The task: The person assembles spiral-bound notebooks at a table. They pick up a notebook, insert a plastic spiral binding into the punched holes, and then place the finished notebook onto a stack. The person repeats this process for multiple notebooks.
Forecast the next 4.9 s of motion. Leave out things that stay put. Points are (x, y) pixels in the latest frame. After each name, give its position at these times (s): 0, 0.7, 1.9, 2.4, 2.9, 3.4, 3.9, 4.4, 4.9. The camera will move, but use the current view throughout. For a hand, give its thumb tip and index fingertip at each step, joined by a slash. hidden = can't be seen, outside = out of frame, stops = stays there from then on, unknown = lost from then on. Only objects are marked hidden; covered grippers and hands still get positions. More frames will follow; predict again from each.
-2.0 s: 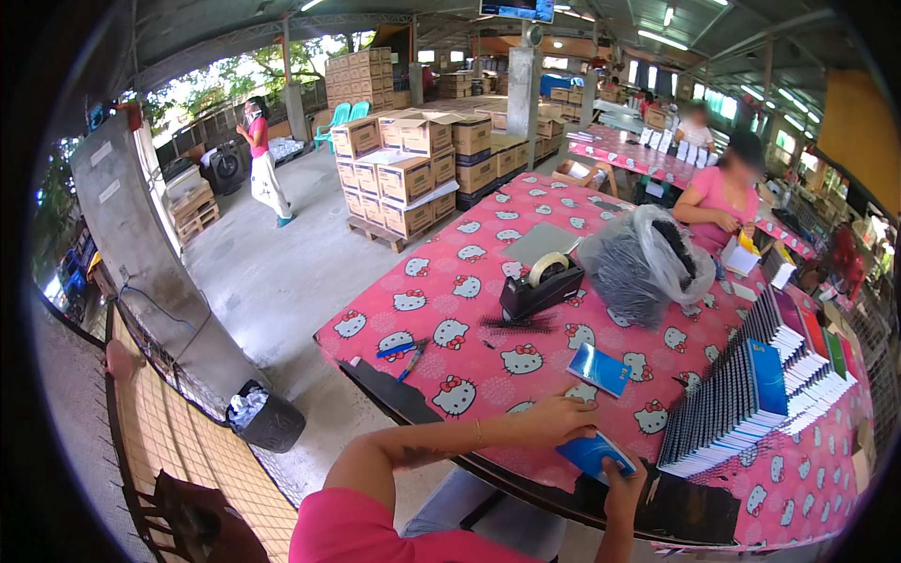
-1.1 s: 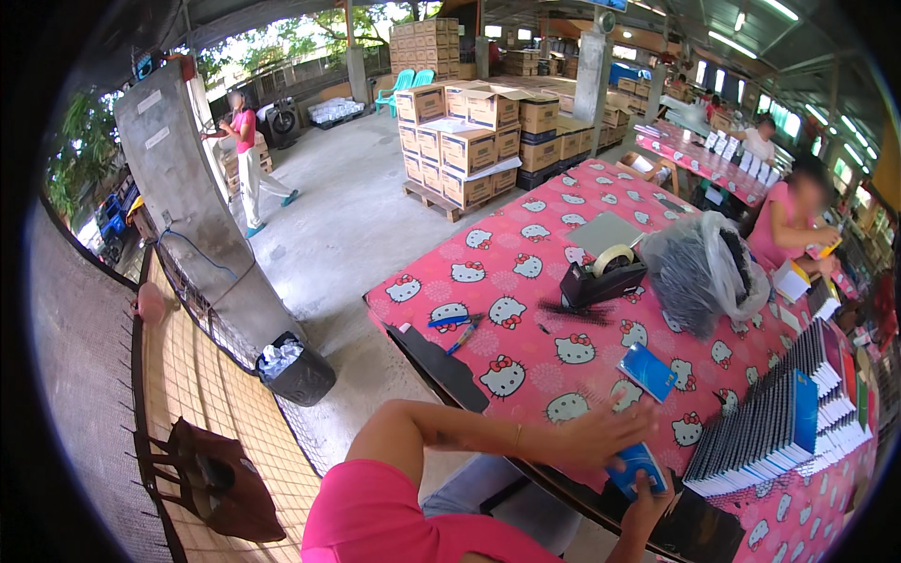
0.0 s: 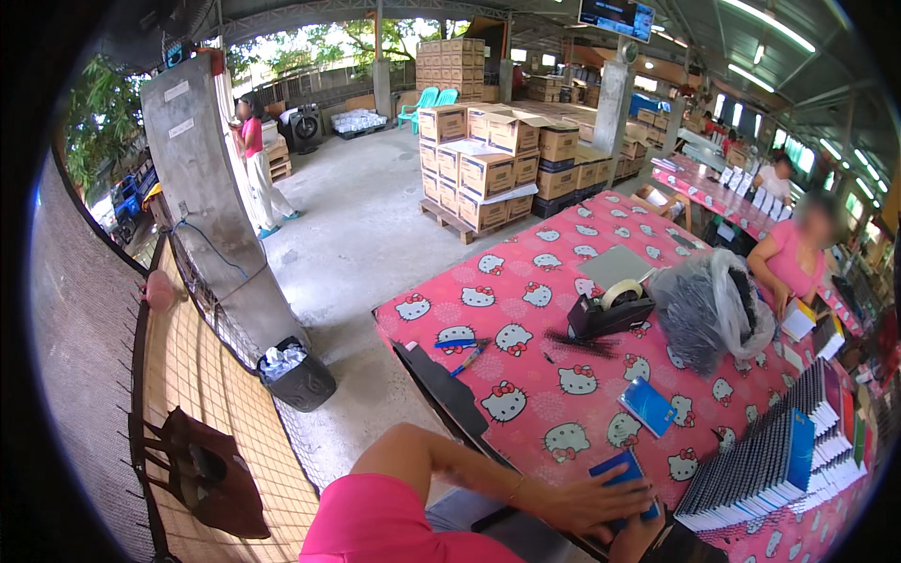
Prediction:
small blue notebook: (624, 487) (621, 491) (626, 497) (669, 492) (798, 448) stops
small blue notebook: (648, 405) (648, 405) (648, 405) (648, 405) (648, 405) (650, 403) (633, 486) (627, 483) (624, 481)
black plastic spiral coil: hidden hidden hidden hidden hidden hidden hidden (596, 390) (588, 429)
left hand: (620, 532)/(663, 492) (623, 512)/(645, 496) (635, 499)/(640, 493) (661, 485)/(677, 482) (778, 455)/(792, 453) (634, 419)/(647, 413) (613, 376)/(620, 365) (604, 403)/(608, 389) (597, 434)/(604, 425)
right hand: (636, 503)/(636, 502) (632, 512)/(646, 502) (644, 511)/(647, 504) (680, 514)/(692, 509) (788, 494)/(805, 481) (706, 539)/(723, 528) (635, 497)/(647, 492) (627, 493)/(636, 483) (622, 491)/(630, 480)

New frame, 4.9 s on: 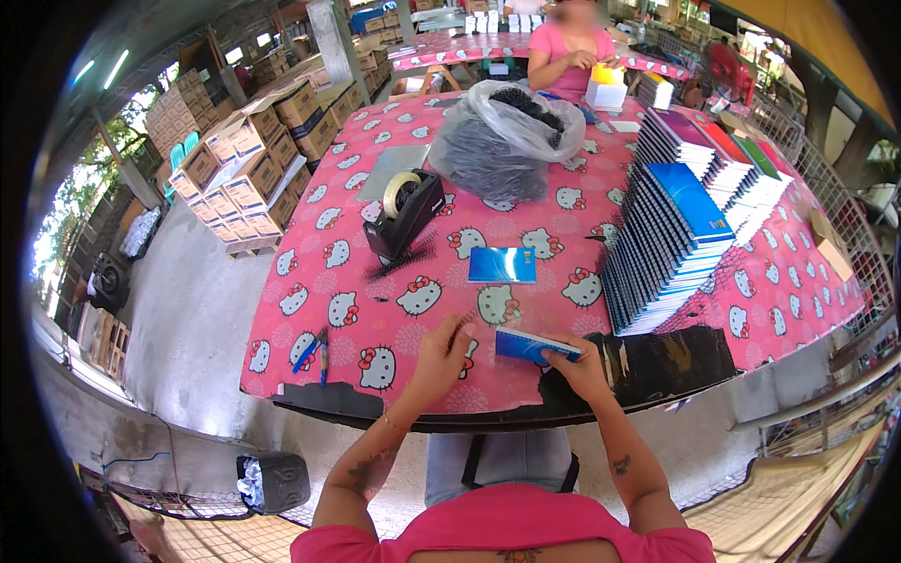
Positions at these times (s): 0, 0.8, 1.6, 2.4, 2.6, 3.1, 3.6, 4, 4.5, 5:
small blue notebook: (536, 346) (536, 347) (541, 354) (542, 355) (540, 361) (537, 357) (539, 354) (521, 353) (548, 359) (548, 369)
black plastic spiral coil: (458, 334) (478, 332) (514, 327) (525, 329) (528, 335) (534, 350) (539, 349) (524, 343) (549, 352) (603, 298)
left hand: (469, 331)/(469, 317) (487, 333)/(489, 323) (516, 338)/(517, 318) (526, 362)/(511, 309) (538, 365)/(522, 312) (534, 385)/(529, 346) (547, 387)/(537, 333) (549, 404)/(541, 351) (548, 363)/(549, 346) (547, 367)/(548, 351)
right hand: (545, 354)/(543, 339) (545, 355)/(541, 341) (549, 356)/(546, 341) (543, 355)/(541, 340) (542, 359)/(541, 343) (541, 363)/(537, 347) (538, 366)/(533, 344) (538, 368)/(533, 347) (545, 369)/(547, 345) (568, 363)/(573, 357)

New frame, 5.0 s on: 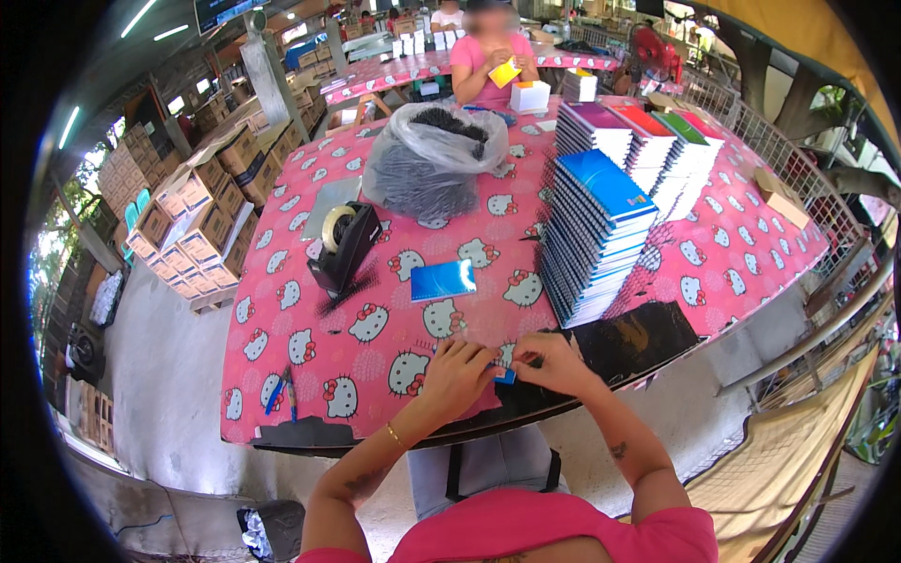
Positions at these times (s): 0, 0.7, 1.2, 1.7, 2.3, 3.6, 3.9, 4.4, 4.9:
small blue notebook: (498, 372) (619, 175) (605, 175) (611, 184) stops
small blue notebook: (442, 280) (442, 280) (461, 320) (479, 356) (468, 360) (480, 357) stops
black plastic spiral coil: (537, 294) (598, 193) (589, 192) stops
black plastic spiral coil: hidden hidden hidden hidden (350, 292) (414, 360) (415, 357) (435, 342) (442, 343)
left hand: (498, 370)/(495, 355) (608, 145)/(607, 131) (572, 150)/(567, 144) (473, 383)/(466, 333) (355, 298)/(351, 286) (422, 358)/(422, 350) (421, 355)/(418, 350) (447, 353)/(437, 326) (442, 353)/(451, 333)
right hand: (517, 363)/(521, 356) (642, 173)/(640, 153) (602, 198)/(605, 179) (509, 407)/(491, 364) (485, 363)/(481, 344) (489, 362)/(485, 351) stops

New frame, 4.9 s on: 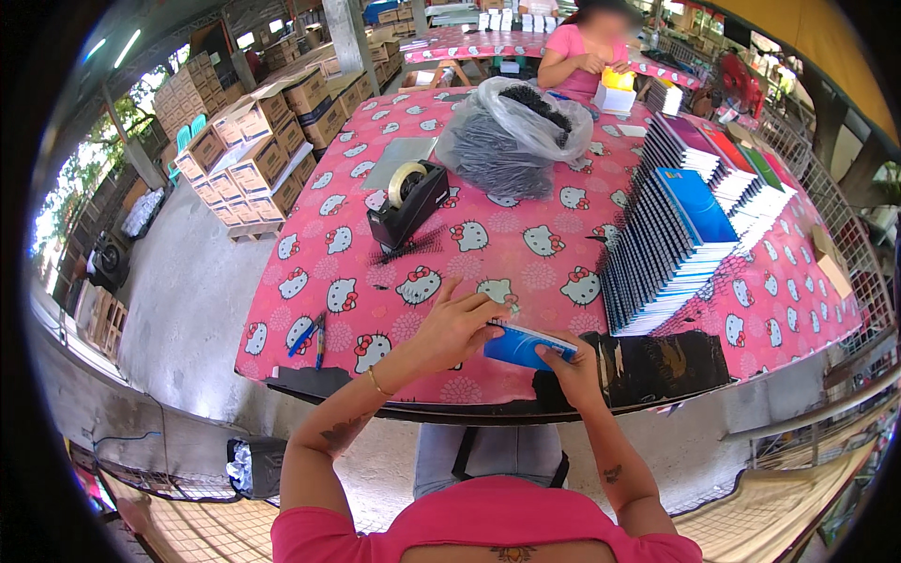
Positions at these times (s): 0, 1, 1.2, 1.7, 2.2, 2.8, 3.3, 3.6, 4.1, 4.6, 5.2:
small blue notebook: (528, 346) (525, 356) (525, 355) (528, 359) (520, 356) (504, 356) (521, 361) (518, 359) (520, 361) (531, 352) (527, 354)
black plastic spiral coil: (496, 322) (505, 330) (503, 330) (511, 335) (499, 341) (500, 346) (508, 345) (510, 343) (515, 343) (531, 343) (528, 347)
left hand: (493, 333)/(507, 315) (499, 342)/(502, 319) (503, 348)/(499, 312) (514, 361)/(509, 322) (490, 351)/(493, 337) (488, 354)/(491, 340) (500, 354)/(500, 341) (504, 349)/(503, 335) (526, 374)/(505, 320) (540, 382)/(524, 324) (537, 376)/(529, 335)
right hand: (539, 349)/(538, 338) (535, 357)/(533, 345) (537, 356)/(535, 343) (533, 356)/(533, 346) (532, 358)/(539, 331) (504, 356)/(507, 342) (536, 365)/(533, 338) (525, 365)/(522, 347) (527, 360)/(524, 345) (533, 357)/(530, 342) (531, 367)/(528, 354)

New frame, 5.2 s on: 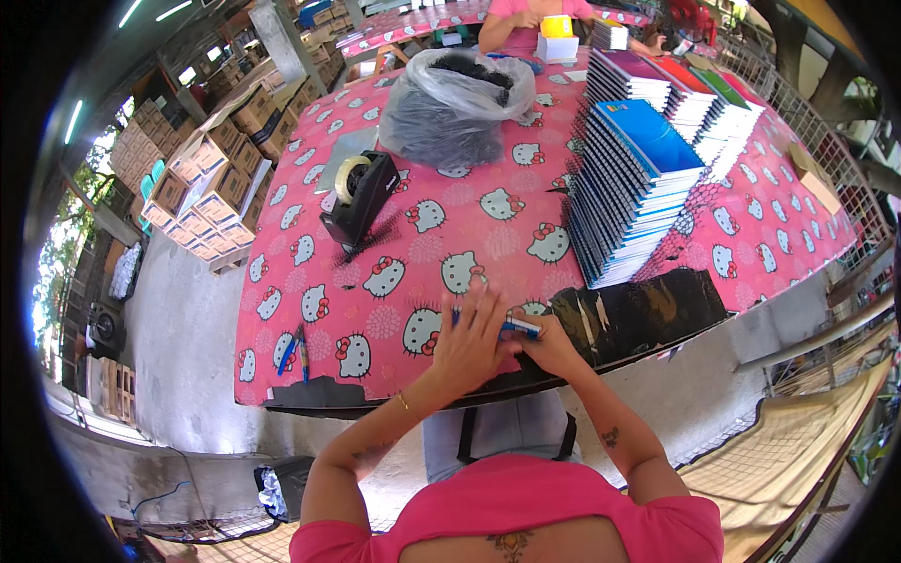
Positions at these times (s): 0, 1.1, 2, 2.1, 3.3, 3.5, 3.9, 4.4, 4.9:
small blue notebook: (503, 325) (505, 327) (517, 333) (517, 336) (622, 136) (575, 145) (567, 140) (600, 139) (544, 155)
stack of blue spiral notebooks: (629, 194) (629, 194) (629, 194) (629, 194) (613, 197) (567, 202) (561, 196) (585, 202) (530, 234)
blue-handled cutting pliers: (297, 349) (297, 349) (297, 349) (297, 349) (297, 349) (297, 349) (297, 349) (297, 349) (333, 312)
black plastic spiral coil: (501, 318) (504, 321) hidden hidden (596, 144) (553, 156) (556, 160) (592, 160) (524, 168)
left hand: (517, 346)/(500, 305) (518, 342)/(521, 310) (510, 343)/(517, 320) (510, 343)/(519, 320) (557, 209)/(568, 209) (521, 225)/(524, 226) (502, 248)/(497, 261) (447, 286)/(417, 271) (334, 292)/(338, 280)
right hand: (510, 337)/(505, 324) (507, 338)/(506, 326) (535, 330)/(541, 322) (537, 327)/(544, 320) (639, 217)/(613, 231) (598, 223)/(575, 232) (580, 218)/(559, 229) (602, 211)/(586, 216) (547, 78)/(514, 56)

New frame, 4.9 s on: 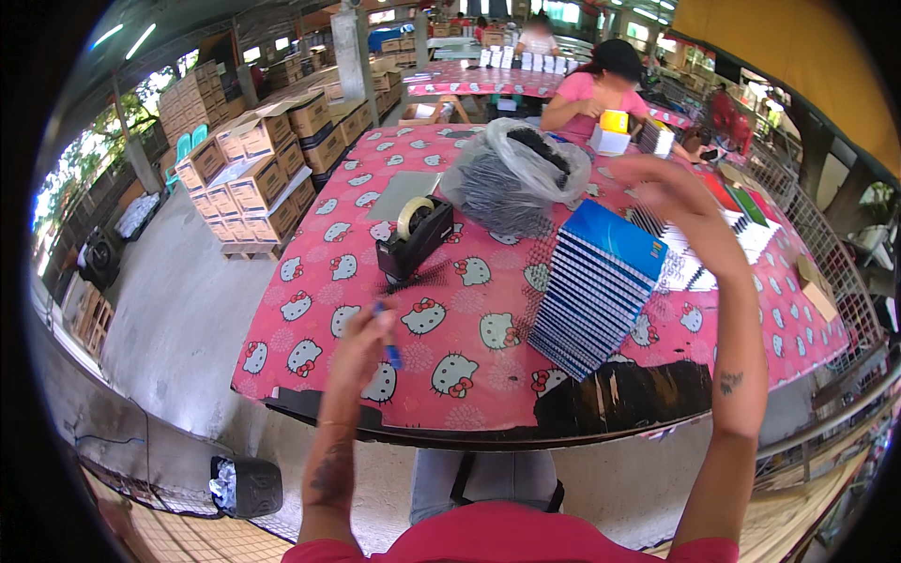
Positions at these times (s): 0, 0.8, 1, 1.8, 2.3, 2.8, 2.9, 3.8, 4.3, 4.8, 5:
blue-handled cutting pliers: (387, 335) (547, 295) (554, 288) (550, 299) (552, 304) (553, 300) (549, 300) (547, 304) (544, 303) (543, 306) (546, 323)
left hand: (387, 317)/(389, 307) (554, 272)/(568, 280) (558, 257)/(575, 272) (547, 271)/(561, 278) (552, 277)/(567, 290) (552, 271)/(565, 284) (551, 270)/(565, 282) (552, 282)/(563, 296) (549, 277)/(559, 291) (547, 286)/(556, 298) (549, 297)/(559, 310)
right hand: (643, 195)/(618, 167) (542, 228)/(547, 215) (545, 226)/(549, 214) (539, 235)/(537, 219) (543, 237)/(538, 226) (543, 241)/(541, 227) (543, 240)/(543, 226) (537, 239)/(537, 233) (536, 261)/(546, 236) (537, 262)/(544, 244) (536, 251)/(542, 239)

